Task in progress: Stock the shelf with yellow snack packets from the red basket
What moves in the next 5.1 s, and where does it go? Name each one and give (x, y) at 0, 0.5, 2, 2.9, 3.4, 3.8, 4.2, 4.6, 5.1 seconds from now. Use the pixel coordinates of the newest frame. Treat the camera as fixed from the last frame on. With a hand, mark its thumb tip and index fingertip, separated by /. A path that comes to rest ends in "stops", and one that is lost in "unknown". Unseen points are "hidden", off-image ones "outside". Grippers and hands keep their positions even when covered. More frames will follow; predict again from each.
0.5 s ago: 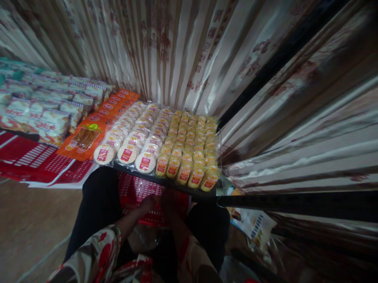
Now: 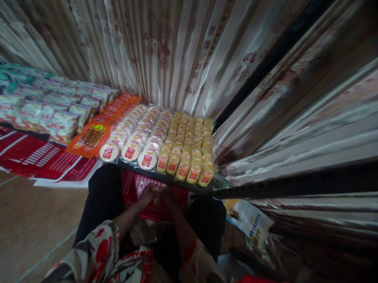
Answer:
small yellow snack packet: (156, 192) (157, 197) (159, 205) (161, 200) (158, 202) (155, 201) (155, 199) (160, 202) (166, 200)
left hand: (159, 191)/(156, 189) (156, 189)/(151, 190) (153, 201)/(153, 196) (159, 200)/(159, 201) (155, 193)/(155, 196) (152, 190)/(153, 193) (153, 194)/(152, 192) (160, 198)/(158, 193) (163, 196)/(161, 190)

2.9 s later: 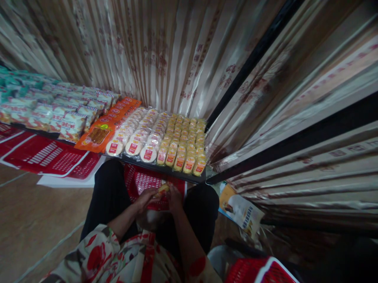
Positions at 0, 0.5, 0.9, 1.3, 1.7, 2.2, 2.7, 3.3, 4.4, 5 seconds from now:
small yellow snack packet: (162, 189) (158, 191) (156, 190) (156, 188) (161, 191) (167, 186) (171, 169) (172, 162) (176, 156) (176, 156)
left hand: (159, 190)/(159, 191) (155, 185)/(155, 188) (153, 182)/(153, 186) (154, 186)/(153, 184) (161, 187)/(159, 185) (164, 184)/(162, 179) (166, 176)/(166, 168) (166, 169)/(166, 159) (167, 170)/(170, 158) (168, 169)/(172, 158)
right hand: (171, 183)/(167, 185) (167, 187)/(166, 184) (163, 187)/(161, 188) (159, 189)/(162, 190) (162, 195)/(162, 190) (167, 191)/(166, 184) (171, 176)/(172, 170) (172, 170)/(174, 165) (181, 170)/(182, 163) (182, 163)/(194, 154)

